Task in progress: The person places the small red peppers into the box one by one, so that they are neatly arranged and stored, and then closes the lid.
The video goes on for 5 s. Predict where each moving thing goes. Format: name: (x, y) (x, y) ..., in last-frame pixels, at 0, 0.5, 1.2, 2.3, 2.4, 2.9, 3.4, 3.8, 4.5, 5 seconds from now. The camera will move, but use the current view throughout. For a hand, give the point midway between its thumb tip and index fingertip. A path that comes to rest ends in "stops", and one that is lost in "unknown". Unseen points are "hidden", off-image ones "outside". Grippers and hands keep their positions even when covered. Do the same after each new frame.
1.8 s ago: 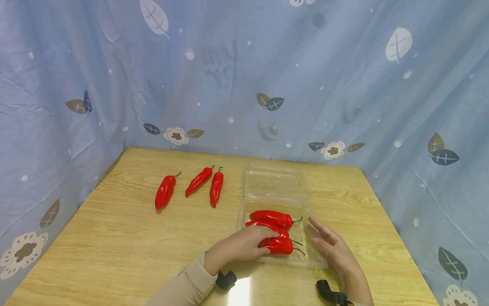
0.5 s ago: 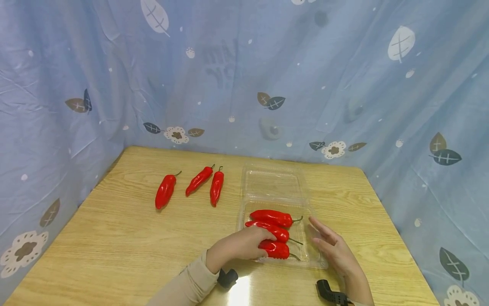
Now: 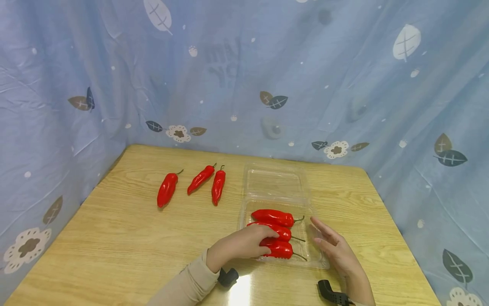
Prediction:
red pepper: (218, 186) (218, 186) (218, 186) (220, 182) (220, 182) (220, 181) (219, 181) (221, 182) (236, 186) (256, 198)
left hand: (276, 248) (261, 205) (224, 181) (222, 182) (222, 182) (220, 181) (220, 180) (224, 181) (240, 186) (261, 200)

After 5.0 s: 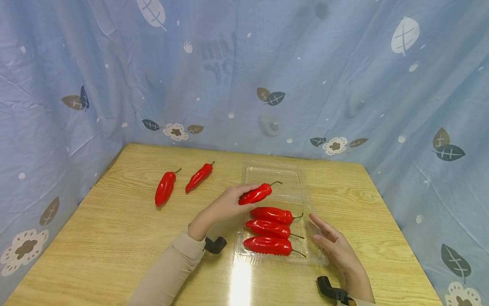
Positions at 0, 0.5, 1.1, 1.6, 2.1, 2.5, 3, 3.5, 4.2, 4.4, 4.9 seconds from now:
red pepper: (254, 196) (267, 205) (272, 210) stops
left hand: (259, 197) (270, 208) (276, 212) (277, 213) (277, 212) (276, 210) (276, 210) (268, 201) (224, 174) (211, 170) (204, 169)

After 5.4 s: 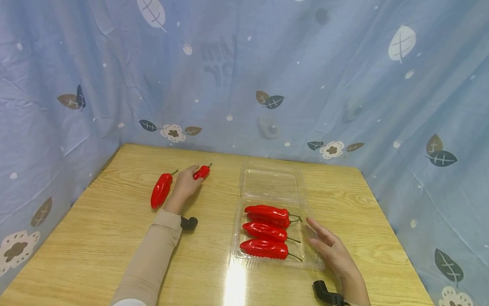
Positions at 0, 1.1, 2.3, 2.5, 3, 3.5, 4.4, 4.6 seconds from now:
red pepper: (198, 175) (197, 176) (225, 179) (233, 183) (252, 196) (266, 212) (269, 223) (269, 223)
left hand: (200, 172) (198, 176) (226, 179) (235, 183) (255, 198) (269, 215) (273, 228) (272, 228)

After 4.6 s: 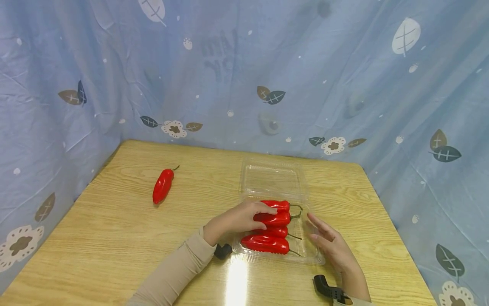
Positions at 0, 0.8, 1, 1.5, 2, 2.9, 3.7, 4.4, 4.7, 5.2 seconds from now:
red pepper: (163, 186) (163, 186) (163, 186) (163, 186) (163, 186) (163, 186) (162, 185) (168, 181) (172, 177) (187, 173)
left hand: (273, 223) (265, 206) (255, 197) (222, 176) (189, 168) (160, 174) (162, 182) (168, 177) (172, 174) (188, 170)

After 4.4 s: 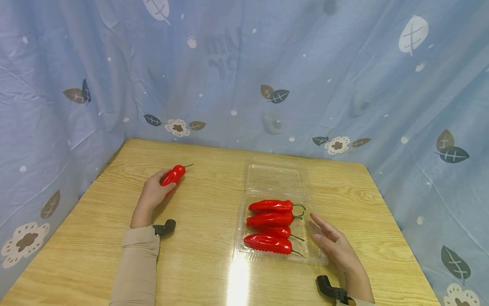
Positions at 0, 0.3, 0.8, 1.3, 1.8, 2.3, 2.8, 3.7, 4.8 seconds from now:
red pepper: (171, 179) (175, 175) (190, 172) (226, 183) (248, 198) (266, 217) (271, 229) stops
left hand: (171, 176) (175, 172) (191, 168) (229, 183) (250, 200) (268, 218) (275, 228) (277, 237) (277, 231)

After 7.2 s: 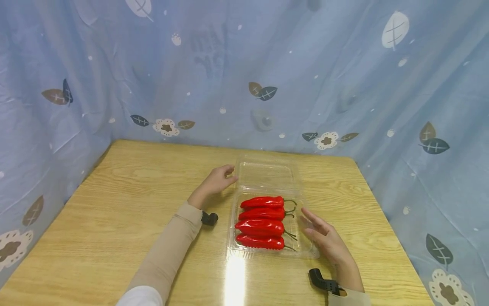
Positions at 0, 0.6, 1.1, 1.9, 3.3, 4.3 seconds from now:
clear plastic box lid: (267, 174) (267, 174) (267, 174) (267, 171) (272, 162) (276, 157)

